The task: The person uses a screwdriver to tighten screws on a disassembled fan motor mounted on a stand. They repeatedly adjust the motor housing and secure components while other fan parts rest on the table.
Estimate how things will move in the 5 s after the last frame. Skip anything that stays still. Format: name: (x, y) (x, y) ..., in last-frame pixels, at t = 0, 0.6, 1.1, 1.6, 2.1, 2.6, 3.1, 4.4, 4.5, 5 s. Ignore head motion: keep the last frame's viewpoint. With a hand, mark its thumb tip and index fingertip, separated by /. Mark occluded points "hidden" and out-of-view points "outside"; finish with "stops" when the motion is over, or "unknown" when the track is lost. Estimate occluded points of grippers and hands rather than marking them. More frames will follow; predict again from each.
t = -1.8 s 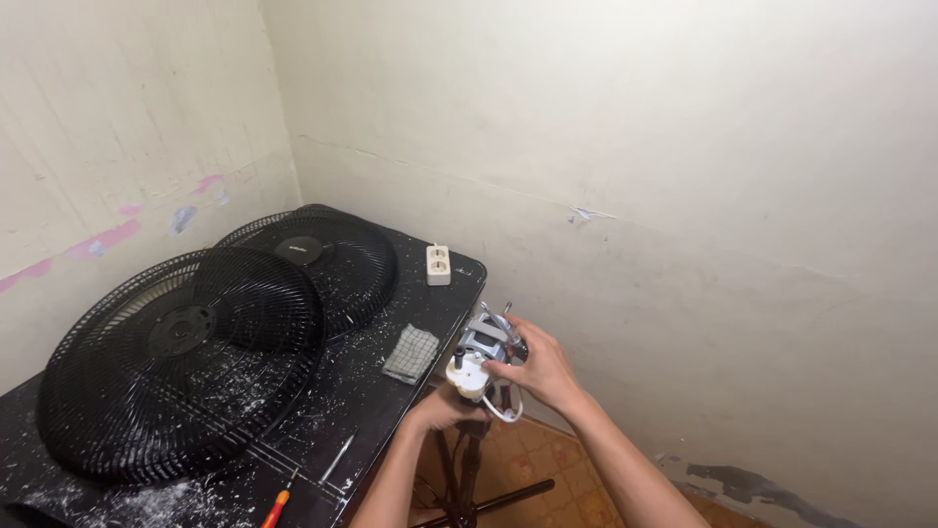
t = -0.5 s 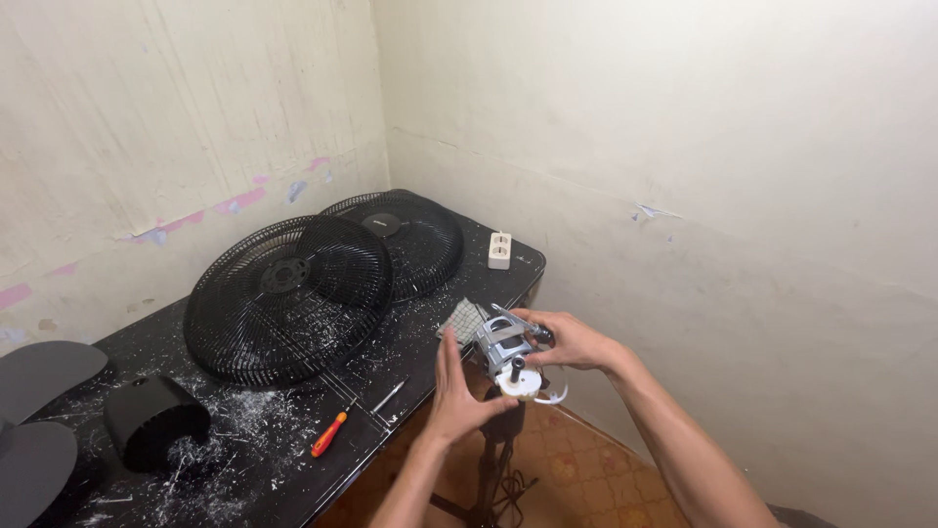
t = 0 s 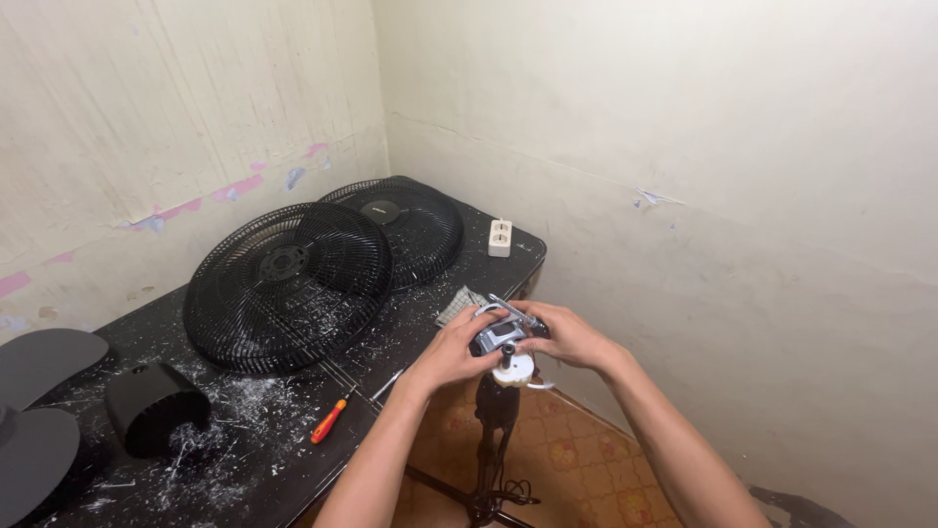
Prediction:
fan motor on stand: (506, 345) (505, 327) (491, 310) stops
red and black screwdriver: (531, 323) (583, 387) (550, 370) (545, 356) (545, 355) (541, 359) (540, 356) (532, 352) (530, 353) (538, 352)
left hand: (500, 358)/(504, 314) (503, 341)/(509, 301) (486, 324)/(504, 303) (488, 320)/(506, 297) (489, 319)/(506, 298) (489, 320)/(504, 297) (486, 321)/(501, 300) (481, 326)/(496, 311) (481, 327)/(496, 310) (484, 319)/(501, 305)
right hand: (514, 351)/(508, 302) (581, 398)/(581, 367) (554, 390)/(557, 358) (547, 375)/(555, 353) (552, 373)/(552, 354) (545, 378)/(550, 358) (549, 378)/(548, 354) (567, 398)/(540, 357) (567, 400)/(543, 356) (545, 380)/(551, 354)

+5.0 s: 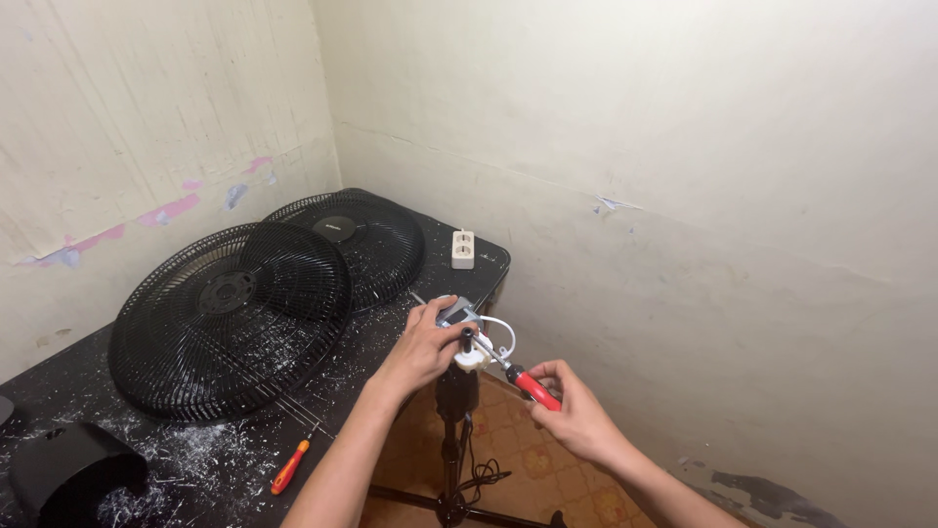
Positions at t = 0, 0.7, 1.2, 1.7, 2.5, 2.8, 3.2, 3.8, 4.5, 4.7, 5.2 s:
red and black screwdriver: (517, 375) (516, 380) (525, 369) (525, 366) (527, 370) (530, 378) (532, 379) (546, 369) (546, 355) (545, 353) (548, 367)
left hand: (459, 344)/(477, 328) (458, 346)/(474, 312) (463, 345)/(472, 318) (465, 344)/(472, 317) (471, 350)/(473, 315) (480, 345)/(481, 315) (480, 351)/(478, 322) stops
right hand: (527, 404)/(531, 376) (527, 403)/(531, 381) (542, 400)/(541, 359) (546, 393)/(543, 357) (580, 400)/(560, 365) (548, 398)/(549, 369) (554, 402)/(556, 373) (585, 387)/(595, 368) (608, 359)/(610, 332) (605, 354)/(605, 344) (593, 374)/(592, 366)

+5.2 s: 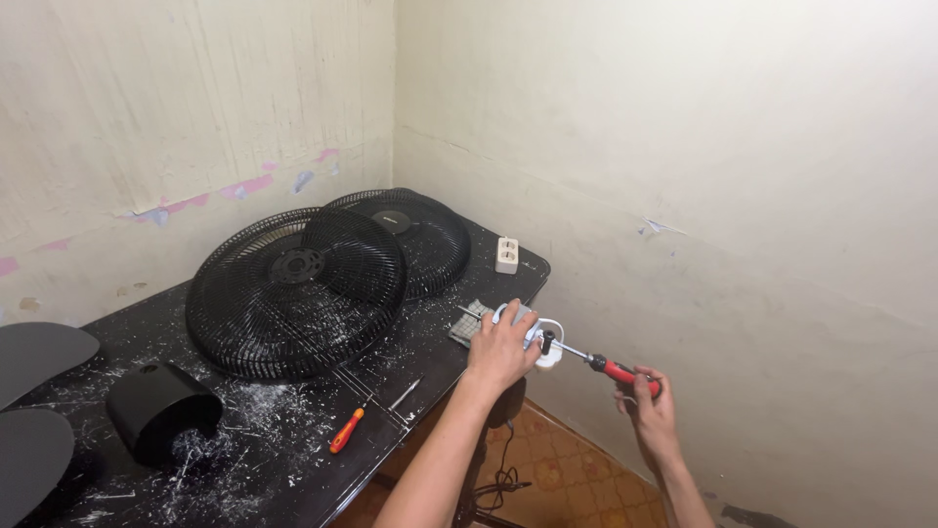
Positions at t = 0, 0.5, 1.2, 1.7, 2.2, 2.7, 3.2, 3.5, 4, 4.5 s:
red and black screwdriver: (599, 362) (602, 373) (581, 381) (504, 389) (348, 393) (282, 448) (246, 433) (246, 433) (244, 445) (252, 454)
small orange screwdriver: (347, 428) (347, 428) (347, 428) (347, 428) (347, 428) (347, 428) (347, 428) (331, 426) (311, 439) (308, 441)
short metal rod: (405, 393) (405, 393) (405, 393) (405, 393) (405, 393) (405, 393) (405, 393) (390, 394) (360, 393) (334, 405)
left hand: (537, 342)/(534, 315) (532, 341)/(536, 315) (525, 383)/(524, 376) (502, 403)/(502, 399) (351, 401)/(346, 400) (294, 435)/(273, 456) (311, 433)/(293, 434) (332, 437)/(315, 429) (331, 452)/(314, 427) (328, 455)/(308, 433)
right hand: (639, 374)/(636, 368) (620, 397)/(622, 373) (570, 405)/(568, 384) (511, 438)/(520, 401) (531, 397)/(545, 356) (533, 394)/(547, 350) (449, 441)/(444, 421) (379, 423)/(379, 395) (372, 421)/(359, 410) (357, 436)/(337, 422)

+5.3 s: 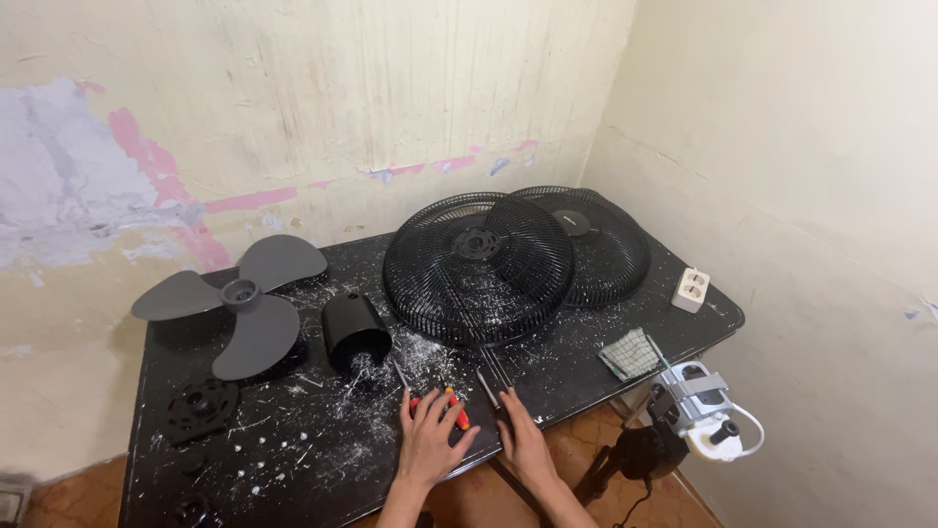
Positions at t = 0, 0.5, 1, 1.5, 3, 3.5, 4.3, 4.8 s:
small silver screw: hidden hidden hidden hidden (622, 447) (721, 504) (736, 503) outside
left hand: (475, 428)/(460, 403) (391, 443)/(391, 430) (243, 523)/(227, 505) (238, 520)/(236, 509) (587, 425)/(608, 433) (671, 439)/(750, 437) (682, 430)/(782, 441) (691, 465)/(766, 483)
right hand: (500, 421)/(505, 391) (478, 424)/(475, 404) (379, 466)/(364, 446) (354, 473)/(343, 438) (633, 452)/(631, 438) (736, 520)/(733, 489) outside outside

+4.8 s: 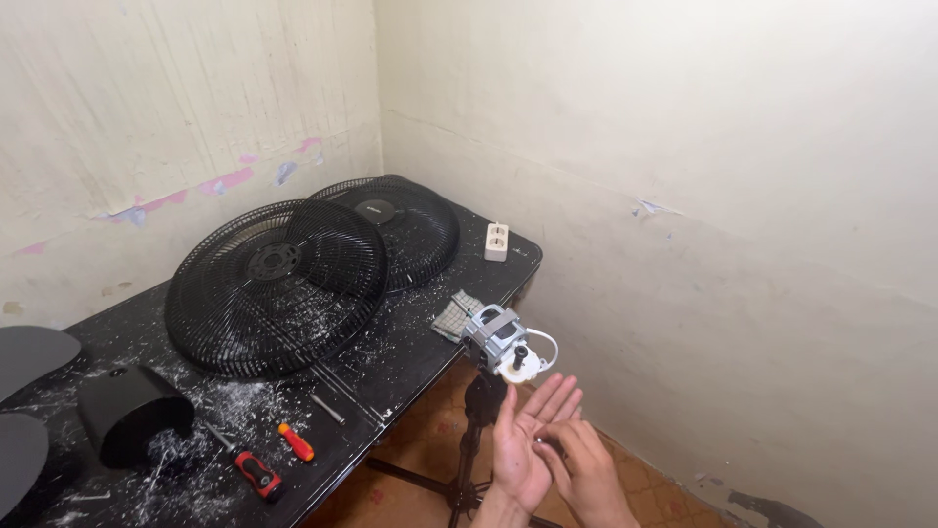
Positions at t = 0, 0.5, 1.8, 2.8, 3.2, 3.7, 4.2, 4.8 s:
fan motor on stand: (501, 340) (506, 339) (500, 346) (568, 364) (559, 356) (538, 337) (532, 343) (532, 343)
small silver screw: (538, 440) (555, 362) hidden (616, 389) (608, 425) (599, 426) (554, 418) (525, 424)
left hand: (505, 389)/(560, 376) (509, 400)/(459, 354) (524, 383)/(480, 343) (569, 415)/(563, 374) (561, 407)/(540, 378) (537, 380)/(525, 355) (512, 398)/(483, 364) (513, 431)/(523, 426)
right hand: (538, 448)/(544, 433) (571, 365)/(569, 363) (519, 315)/(509, 314) (620, 394)/(622, 385) (620, 432)/(618, 422) (603, 431)/(609, 428) (564, 430)/(561, 418) (527, 439)/(530, 427)

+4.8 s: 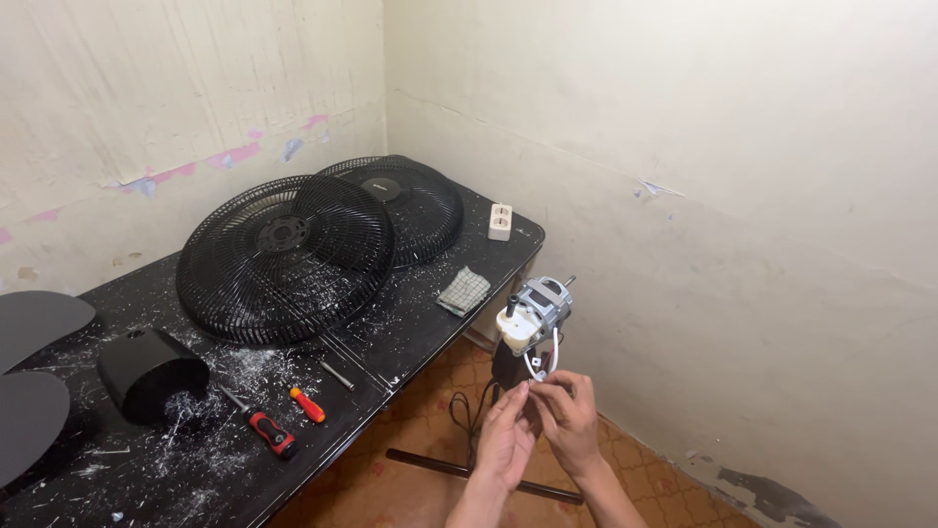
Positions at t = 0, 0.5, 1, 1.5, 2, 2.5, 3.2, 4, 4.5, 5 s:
small silver screw: (531, 383) (526, 349) (524, 343) hidden hidden hidden (520, 355) (546, 427) (539, 426) (528, 421)
left hand: (519, 390)/(527, 386) (525, 355)/(521, 350) (519, 351)/(517, 348) (521, 346)/(521, 345) (521, 344)/(521, 347) (519, 345)/(519, 346) (507, 367)/(504, 367) (544, 421)/(546, 422) (536, 420)/(539, 424) (521, 411)/(529, 421)
right hand: (533, 396)/(536, 384) (542, 314)/(550, 282) (526, 316)/(534, 282) (527, 317)/(535, 284) (528, 317)/(537, 283) (528, 319)/(535, 283) (536, 318)/(543, 285) stops

